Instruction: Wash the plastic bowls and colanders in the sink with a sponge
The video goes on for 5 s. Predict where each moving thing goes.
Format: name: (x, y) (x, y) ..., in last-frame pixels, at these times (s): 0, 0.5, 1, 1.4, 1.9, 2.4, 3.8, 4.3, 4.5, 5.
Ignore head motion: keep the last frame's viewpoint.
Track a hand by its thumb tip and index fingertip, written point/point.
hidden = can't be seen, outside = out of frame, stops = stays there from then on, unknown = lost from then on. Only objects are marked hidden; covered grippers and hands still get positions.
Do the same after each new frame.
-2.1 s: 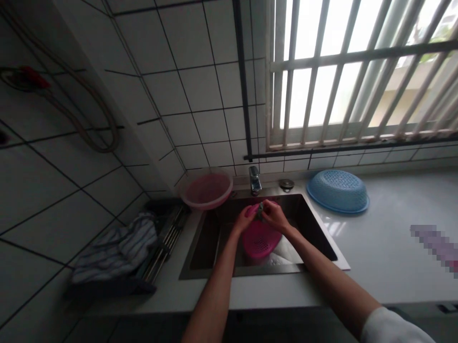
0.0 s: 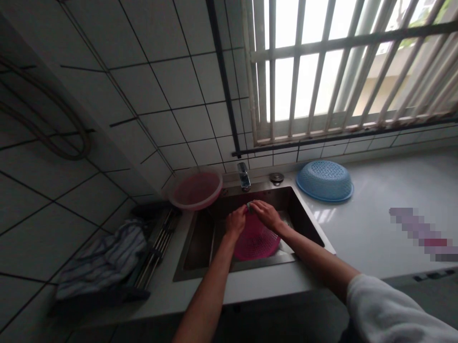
bright pink plastic colander: (256, 235) (256, 220) (253, 227) (253, 227) (254, 216) (258, 236) (255, 231) (258, 219) (258, 233) (255, 222)
green sponge cloth: (250, 206) (271, 199) (260, 206) (259, 203) (272, 197) (251, 206) (256, 205) (272, 198) (253, 207) (264, 197)
left hand: (244, 211)/(248, 208) (236, 208)/(234, 200) (235, 209)/(237, 206) (236, 214)/(242, 204) (232, 208)/(232, 202) (243, 215)/(247, 209) (237, 214)/(243, 205) (237, 208)/(237, 201) (243, 213)/(241, 201) (237, 208)/(236, 206)
right hand: (257, 210)/(249, 206) (274, 200)/(270, 198) (263, 203)/(257, 199) (262, 206)/(255, 202) (273, 199)/(270, 195) (256, 211)/(249, 208) (261, 206)/(254, 202) (275, 199)/(271, 194) (258, 209)/(250, 206) (267, 200)/(263, 195)

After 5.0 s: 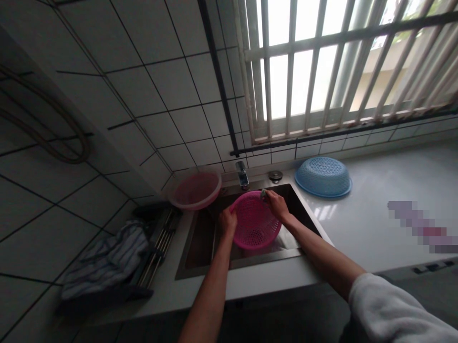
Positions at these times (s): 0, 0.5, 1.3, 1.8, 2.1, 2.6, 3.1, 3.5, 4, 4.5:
bright pink plastic colander: (255, 220) (256, 215) (253, 218) (254, 216) (256, 230) (257, 223) (248, 210) (257, 230) (256, 216) (254, 211)
green sponge cloth: (263, 195) (268, 196) (267, 201) (266, 196) (252, 206) (258, 200) (269, 199) (251, 206) (269, 195) (271, 198)
left hand: (237, 207)/(236, 205) (235, 205)/(236, 201) (233, 205)/(233, 203) (232, 206)/(234, 201) (243, 212)/(248, 204) (240, 210)/(239, 196) (227, 206)/(226, 202) (246, 213)/(252, 203) (235, 207)/(229, 198) (233, 205)/(233, 201)
right hand: (266, 198)/(262, 193) (270, 195)/(266, 191) (269, 197)/(265, 194) (269, 196)/(264, 190) (257, 207)/(250, 205) (263, 203)/(255, 199) (271, 196)/(269, 191) (258, 206)/(249, 204) (271, 197)/(266, 192) (271, 194)/(268, 190)

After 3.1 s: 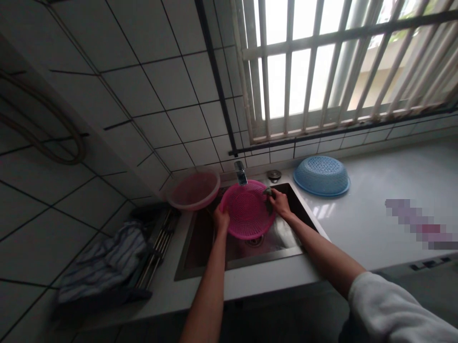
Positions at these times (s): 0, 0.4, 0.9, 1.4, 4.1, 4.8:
bright pink plastic colander: (248, 210) (257, 230) (255, 216) (253, 211) (255, 224) (254, 221)
green sponge cloth: (268, 198) (251, 205) (268, 195) (271, 198) (250, 212) (252, 207)
left hand: (226, 206)/(225, 202) (245, 213)/(251, 203) (235, 207)/(229, 198) (232, 205)/(233, 201) (245, 201)/(250, 203) (247, 203)/(249, 207)
right hand: (270, 195)/(268, 191) (257, 206)/(249, 204) (270, 196)/(265, 191) (270, 194)/(267, 190) (258, 206)/(255, 203) (253, 206)/(255, 208)

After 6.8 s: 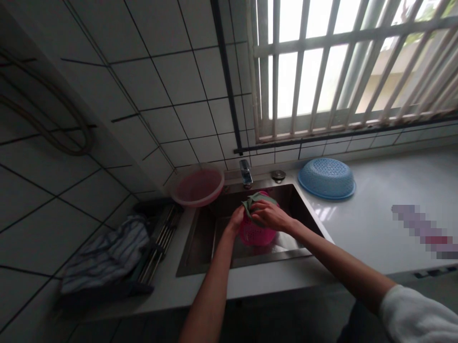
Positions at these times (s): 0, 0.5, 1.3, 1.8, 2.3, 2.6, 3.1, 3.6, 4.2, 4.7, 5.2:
bright pink plastic colander: (258, 224) (259, 221) (256, 220) (255, 218) (256, 223) (259, 213) (257, 218) (257, 218) (258, 217) (258, 220) (262, 214)
green sponge cloth: (255, 205) (256, 202) (257, 203) (258, 202) (255, 207) (263, 200) (257, 203) (261, 202) (263, 201) (257, 207) (259, 206)
left hand: (249, 203)/(252, 206) (250, 201)/(252, 205) (242, 200)/(244, 209) (241, 201)/(243, 206) (243, 200)/(245, 210) (246, 199)/(248, 203) (243, 200)/(245, 210) stops
right hand: (253, 218)/(250, 220) (255, 219)/(248, 217) (257, 207)/(251, 201) (260, 203)/(255, 195) (254, 210)/(248, 203) (263, 200)/(258, 193) (257, 208)/(252, 200) (259, 207)/(253, 199) (263, 203)/(258, 195) (255, 212)/(249, 203) (248, 226)/(242, 224)

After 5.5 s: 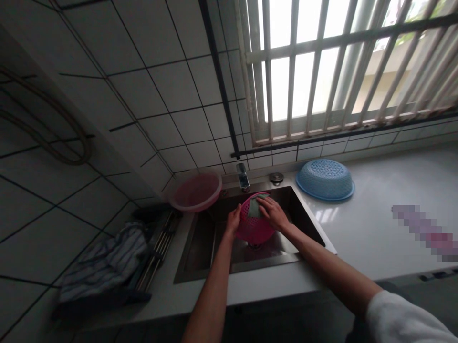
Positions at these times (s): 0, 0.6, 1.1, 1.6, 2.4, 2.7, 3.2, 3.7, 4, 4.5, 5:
right hand: (258, 209)/(253, 201) (259, 207)/(257, 198) (247, 228)/(239, 223) (248, 222)/(240, 214) (253, 216)/(248, 204) (247, 227)/(238, 219) (248, 229)/(242, 226) (248, 228)/(242, 225) (248, 226)/(242, 221) (252, 220)/(244, 213) (250, 220)/(243, 209)

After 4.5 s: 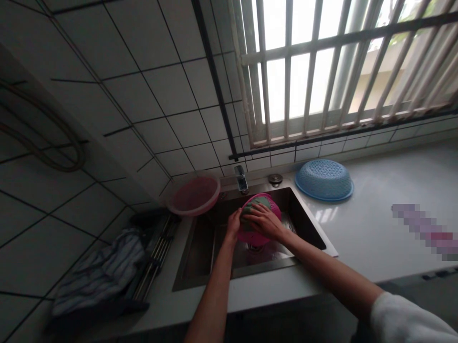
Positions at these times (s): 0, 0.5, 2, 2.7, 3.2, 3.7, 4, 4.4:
right hand: (251, 223)/(243, 216) (249, 223)/(242, 212) (252, 220)/(245, 213) (252, 220)/(247, 208) (251, 226)/(242, 221) (253, 222)/(244, 213) (259, 210)/(254, 200) (246, 234)/(239, 229)

